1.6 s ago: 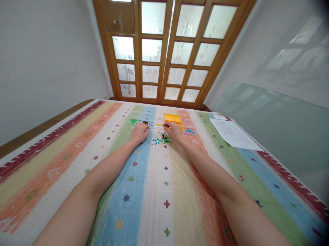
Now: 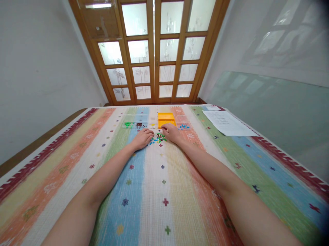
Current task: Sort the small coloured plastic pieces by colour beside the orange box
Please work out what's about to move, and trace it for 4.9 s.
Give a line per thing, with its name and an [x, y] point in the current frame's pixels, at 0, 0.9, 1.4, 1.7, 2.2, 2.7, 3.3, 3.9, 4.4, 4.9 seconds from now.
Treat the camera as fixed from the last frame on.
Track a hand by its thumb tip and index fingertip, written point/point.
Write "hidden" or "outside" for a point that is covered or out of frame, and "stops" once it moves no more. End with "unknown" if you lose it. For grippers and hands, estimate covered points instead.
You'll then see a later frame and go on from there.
left hand: [153, 137]/[156, 137] [141, 127]/[145, 125] [139, 128]/[142, 127] [151, 137]/[153, 136] [152, 140]/[155, 139] [151, 140]/[153, 140] [151, 139]/[153, 141] [148, 133]/[150, 132] [151, 134]/[152, 133] [153, 136]/[154, 136]
right hand: [164, 129]/[161, 129] [163, 130]/[160, 130] [163, 130]/[160, 130] [163, 130]/[160, 130] [163, 130]/[160, 130] [163, 131]/[160, 131] [162, 131]/[160, 131] [162, 131]/[159, 131] [156, 135]/[156, 135] [156, 136]/[157, 137]

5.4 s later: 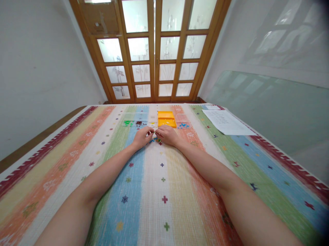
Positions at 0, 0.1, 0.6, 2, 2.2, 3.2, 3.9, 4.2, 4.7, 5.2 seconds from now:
pile of small mixed-colour plastic pieces: [156, 139] [156, 139] [156, 139] [157, 135] [156, 135] [150, 135] [152, 136] [153, 136] [156, 135] [156, 135]
small green plastic piece: [154, 132] [152, 131] [130, 122] hidden hidden hidden hidden hidden hidden hidden
left hand: [152, 134]/[154, 133] [151, 133]/[153, 132] [131, 122]/[132, 121] [151, 135]/[149, 134] [151, 136]/[149, 133] [149, 137]/[150, 134] [145, 136]/[146, 132] [142, 137]/[145, 133] [143, 134]/[144, 135] [144, 135]/[145, 135]
right hand: [156, 134]/[157, 135] [156, 134]/[158, 135] [157, 133]/[158, 135] [155, 137]/[156, 131] [156, 138]/[156, 132] [154, 138]/[154, 133] [159, 138]/[158, 132] [162, 137]/[160, 131] stops

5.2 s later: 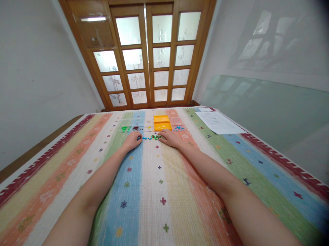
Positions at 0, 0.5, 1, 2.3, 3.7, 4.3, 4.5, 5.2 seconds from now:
left hand: [141, 139]/[142, 140] [149, 142]/[150, 143] [143, 137]/[143, 138] [140, 139]/[141, 140] [140, 138]/[141, 139] [135, 139]/[139, 140] stops
right hand: [160, 139]/[158, 136] [158, 140]/[157, 139] [153, 147]/[150, 147] [155, 142]/[153, 142] [156, 142]/[153, 142] [156, 142]/[154, 143] [156, 141]/[154, 142] [152, 127]/[150, 127]

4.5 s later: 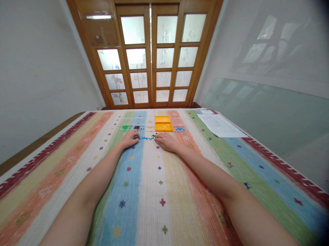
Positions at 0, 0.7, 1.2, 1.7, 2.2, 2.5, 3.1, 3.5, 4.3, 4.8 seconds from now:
left hand: [137, 139]/[139, 139] [137, 139]/[139, 139] [139, 135]/[140, 136] [150, 126]/[150, 127] [155, 134]/[155, 134] [155, 133]/[155, 134] [150, 126]/[151, 128] [163, 139]/[163, 139] [163, 139]/[164, 141] [155, 128]/[156, 129]
right hand: [157, 142]/[154, 142] [154, 127]/[151, 127] [159, 131]/[158, 133] [160, 136]/[160, 138] [160, 135]/[160, 137] [161, 135]/[160, 137] [163, 132]/[164, 135] [168, 128]/[167, 132] stops

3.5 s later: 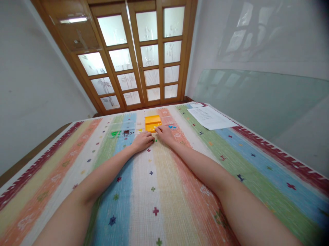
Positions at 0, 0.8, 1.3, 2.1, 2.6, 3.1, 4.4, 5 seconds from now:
left hand: [153, 140]/[154, 141] [154, 141]/[155, 142] [144, 130]/[145, 131] [146, 138]/[149, 138] [144, 137]/[146, 137] [141, 136]/[144, 136] [149, 140]/[150, 141] [149, 139]/[149, 140]
right hand: [158, 129]/[157, 133] [157, 129]/[157, 133] [157, 130]/[157, 134] [152, 138]/[150, 138] [152, 138]/[149, 138] [154, 135]/[151, 136] [154, 137]/[152, 139] [154, 137]/[152, 139]

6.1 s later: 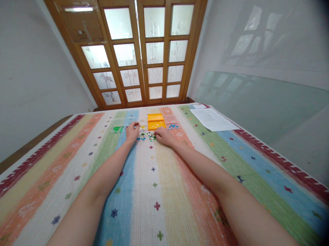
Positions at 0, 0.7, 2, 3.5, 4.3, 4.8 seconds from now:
right hand: [157, 135]/[154, 136] [147, 144]/[143, 142] [146, 145]/[142, 144] [145, 146]/[139, 145] [146, 144]/[141, 143] [147, 140]/[142, 137]

